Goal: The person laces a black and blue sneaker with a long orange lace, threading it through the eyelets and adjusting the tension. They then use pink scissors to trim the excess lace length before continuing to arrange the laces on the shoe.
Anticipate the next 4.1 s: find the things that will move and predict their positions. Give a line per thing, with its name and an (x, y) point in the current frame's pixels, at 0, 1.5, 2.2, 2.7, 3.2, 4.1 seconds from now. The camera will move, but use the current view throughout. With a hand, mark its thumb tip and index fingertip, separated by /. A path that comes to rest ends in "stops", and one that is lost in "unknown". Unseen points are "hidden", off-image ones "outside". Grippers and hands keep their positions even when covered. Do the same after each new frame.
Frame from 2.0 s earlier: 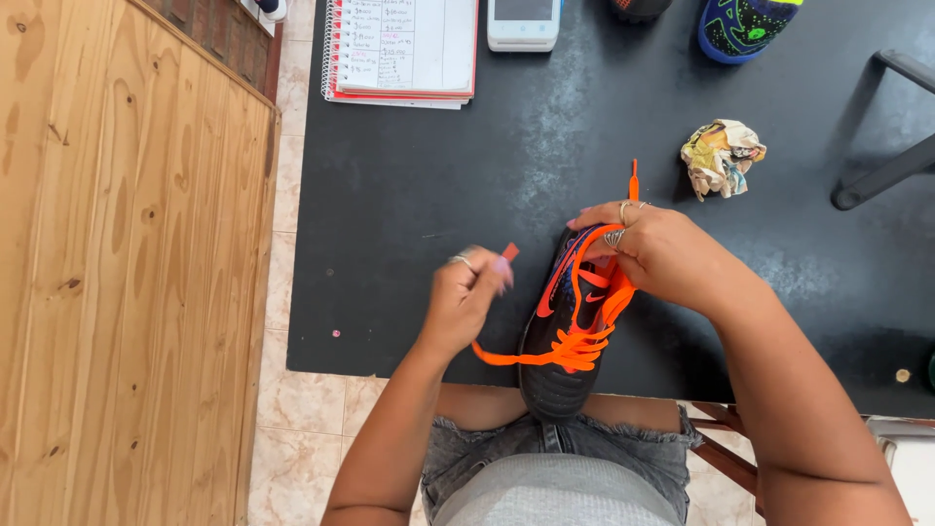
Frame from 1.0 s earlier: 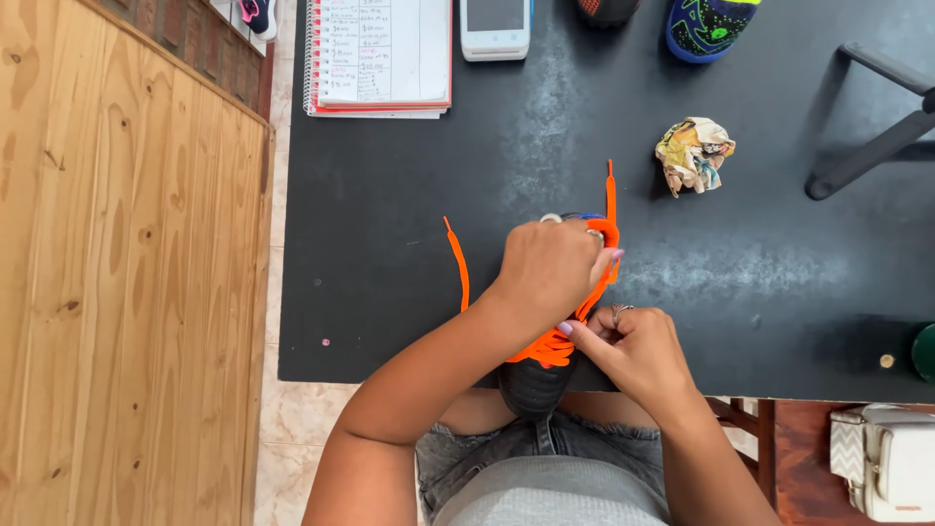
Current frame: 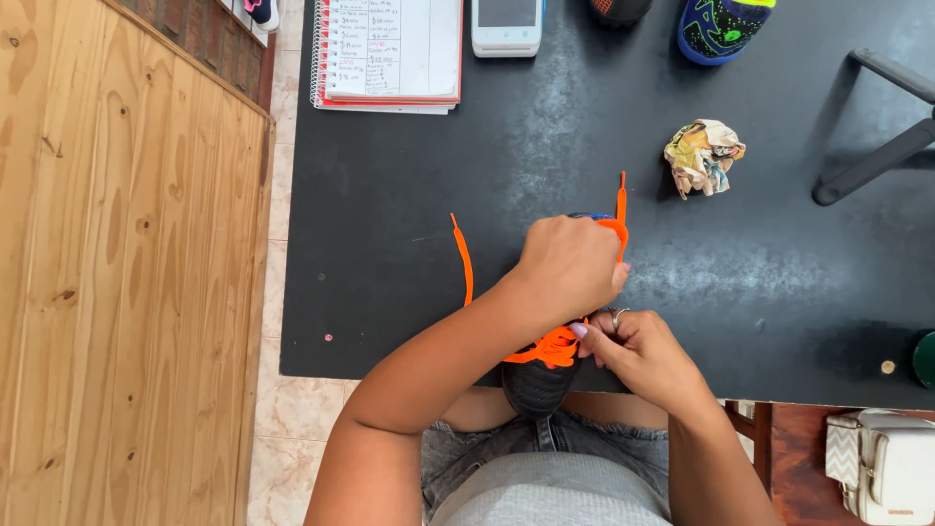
black and blue sneaker with orange lining: (552, 348) (584, 322) stops
long orange shoelace: (555, 348) (585, 336) stops
left hand: (614, 264)/(588, 272) (615, 236)/(594, 252) (602, 239)/(590, 254) (603, 240)/(590, 254) (626, 240)/(591, 253) (627, 238)/(598, 253)
right hand: (576, 332)/(585, 363) (602, 306)/(610, 323) (612, 308)/(626, 335) (650, 337)/(649, 343) (673, 380)/(721, 395) (630, 310)/(662, 328)

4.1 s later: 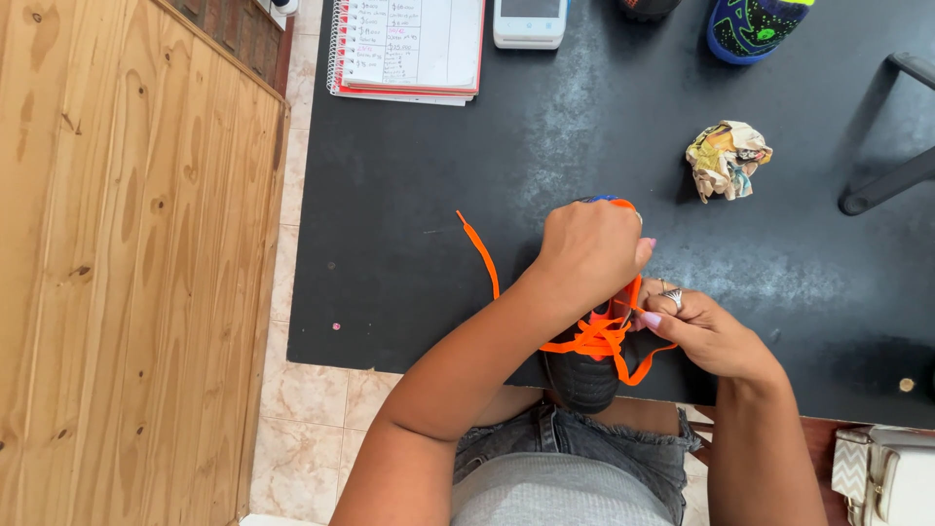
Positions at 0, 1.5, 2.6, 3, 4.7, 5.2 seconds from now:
black and blue sneaker with orange lining: (592, 319) (594, 284) stops
long orange shoelace: (600, 338) (622, 346) (599, 316) stops
left hand: (644, 239)/(614, 252) (633, 346)/(633, 339) (623, 374)/(616, 352) (623, 369)/(619, 360) outside (327, 262)/(316, 274)
right hand: (644, 313)/(676, 333) (639, 359)/(630, 342) (643, 367)/(635, 356) (634, 363)/(626, 348) (620, 280)/(602, 284) (669, 312)/(640, 324)

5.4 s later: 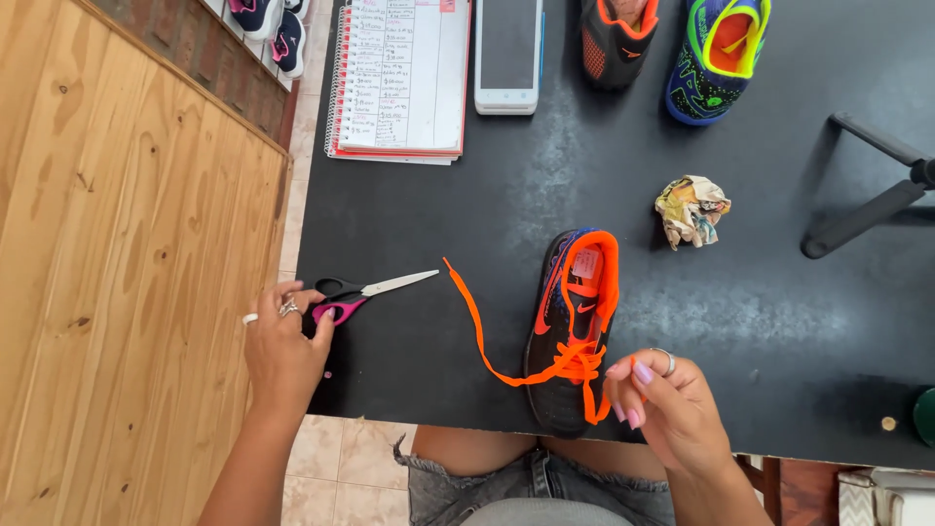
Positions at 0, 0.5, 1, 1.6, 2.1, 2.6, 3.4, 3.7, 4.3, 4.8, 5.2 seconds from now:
pink and black scissors: (358, 294) (357, 295) (350, 297) (537, 440) (544, 431) (519, 416) (532, 429) (540, 434) (542, 429) stops
left hand: (326, 313)/(322, 302) (328, 304)/(335, 289) (344, 319)/(323, 313) (541, 464)/(492, 446) (509, 447)/(487, 443) (542, 433)/(494, 427) (530, 455)/(479, 440) (535, 464)/(484, 445) (537, 456)/(486, 441) (548, 459)/(487, 437) (544, 450)/(485, 440)
right hand: (636, 367)/(609, 379) (624, 386)/(604, 386) (619, 409)/(598, 403) (612, 403)/(591, 411) (601, 402)/(595, 425) (595, 410)/(579, 410) (606, 411)/(599, 417) (610, 415)/(603, 413) (605, 415)/(592, 423) stops

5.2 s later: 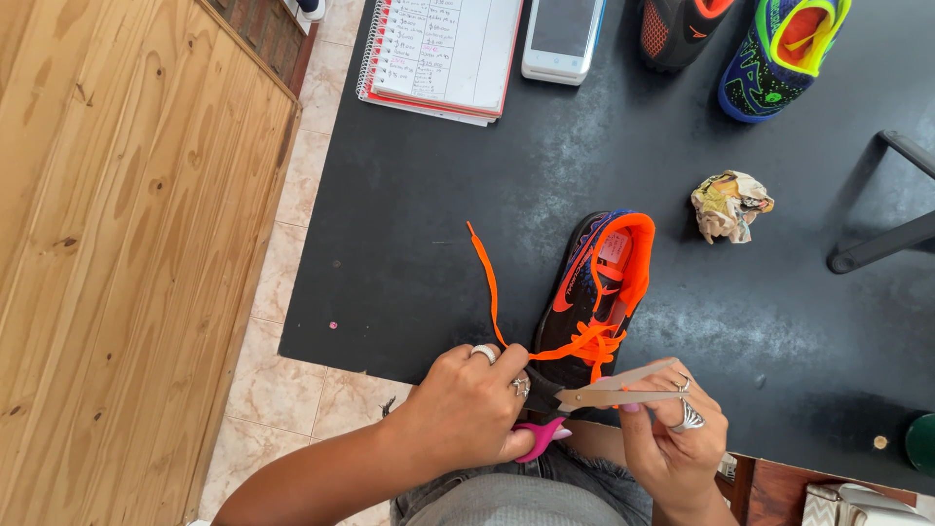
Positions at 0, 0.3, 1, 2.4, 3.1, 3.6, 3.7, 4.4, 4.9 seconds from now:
black and blue sneaker with orange lining: (595, 308) (595, 308) (595, 308) (595, 308) (595, 308) (595, 308) (595, 308) (594, 307) (631, 327)
long orange shoelace: (595, 343) (594, 343) (593, 344) (592, 344) (598, 349) (610, 343) (606, 342) (593, 280) (618, 316)
pink and black scissors: (565, 399) (564, 397) (417, 195) (413, 137) stops
left hand: (555, 426)/(495, 410) (557, 425)/(492, 408) (440, 233)/(393, 243) (565, 369)/(540, 364) (559, 469)/(535, 478) (551, 345)/(558, 286) (533, 310)/(545, 290) (619, 345)/(596, 337) (634, 350)/(616, 360)
right hand: (631, 393)/(614, 403) (631, 390)/(615, 404) (684, 370)/(659, 358) (633, 386)/(620, 392) (621, 442)/(607, 439) (662, 208)/(634, 188) (687, 168)/(665, 180) (696, 264)/(713, 220) (667, 319)/(598, 309)

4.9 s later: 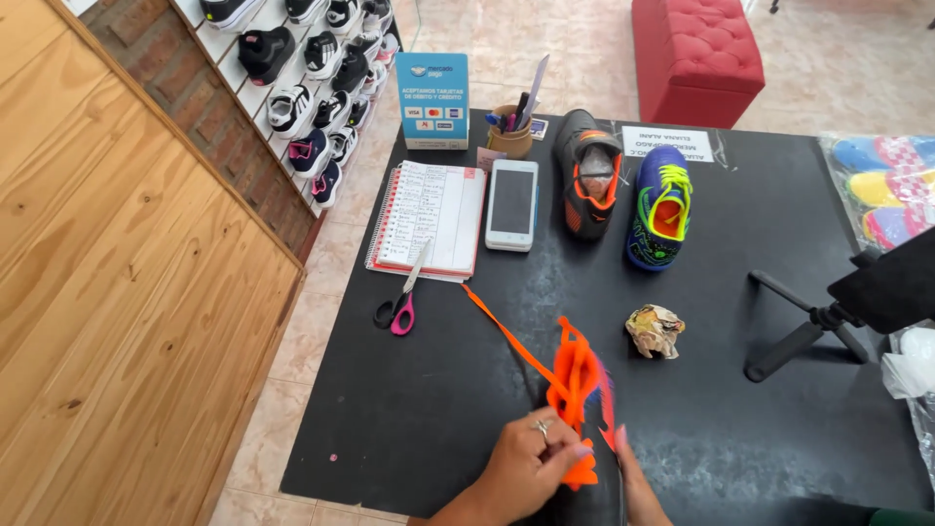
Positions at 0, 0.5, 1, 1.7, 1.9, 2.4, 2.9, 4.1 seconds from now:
black and blue sneaker with orange lining: (587, 431) (581, 401) (599, 348) (612, 339) (617, 338) (625, 340) (611, 342) (617, 340)
long orange shoelace: (570, 416) (546, 388) (552, 358) (584, 365) (581, 348) (604, 373) (582, 362) (583, 355)
left hand: (586, 445)/(574, 455) (568, 434)/(535, 449) (576, 396)/(546, 403) (611, 414)/(571, 415) (604, 385)/(576, 392) (632, 484)/(587, 454) (604, 399)/(573, 420) (592, 383)/(565, 404)
right hand: (619, 425)/(565, 423) (587, 400)/(571, 376) (601, 357)/(583, 327) (631, 342)/(604, 321) (629, 346)/(612, 318) (660, 335)/(605, 295) (624, 351)/(601, 328) (625, 349)/(605, 327)

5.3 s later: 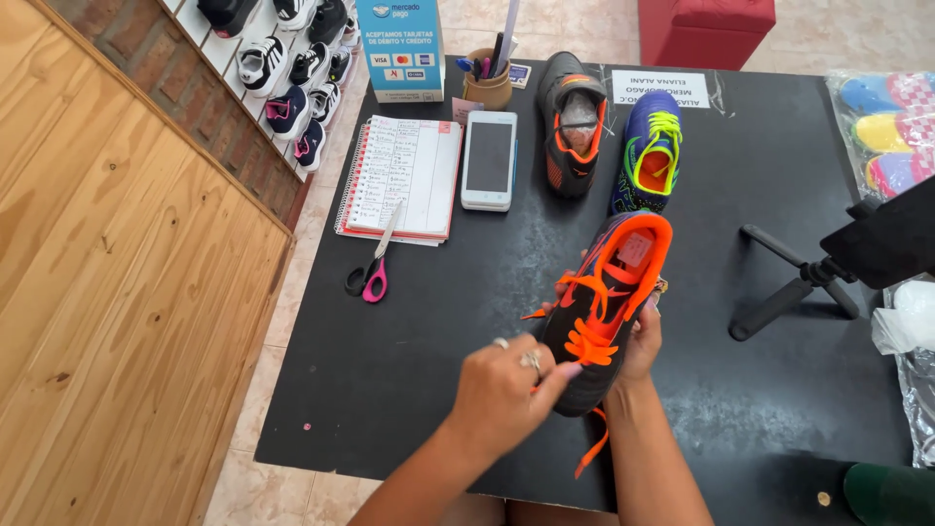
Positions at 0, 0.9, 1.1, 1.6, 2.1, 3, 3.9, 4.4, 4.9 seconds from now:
black and blue sneaker with orange lining: (606, 311) (562, 335) (555, 320) (577, 328) (581, 324) (585, 325) (580, 328) (594, 318) (578, 328)
long orange shoelace: (590, 342) (543, 353) (598, 339) (570, 367) (574, 367) (577, 368) (576, 374) (586, 351) (578, 373)
left hand: (576, 364)/(542, 380) (544, 302)/(534, 326) (648, 393)/(633, 388) (569, 340)/(530, 355) (565, 352)/(553, 366) (564, 335)/(549, 361) (561, 348)/(551, 374) (516, 353)/(500, 385) (561, 357)/(538, 367)
right hand: (647, 302)/(587, 260) (571, 322)/(551, 306) (591, 322)/(549, 297) (615, 290)/(562, 277) (616, 287)/(560, 280) (611, 298)/(567, 273) (618, 297)/(555, 285) (631, 296)/(575, 264) (609, 300)/(557, 284)

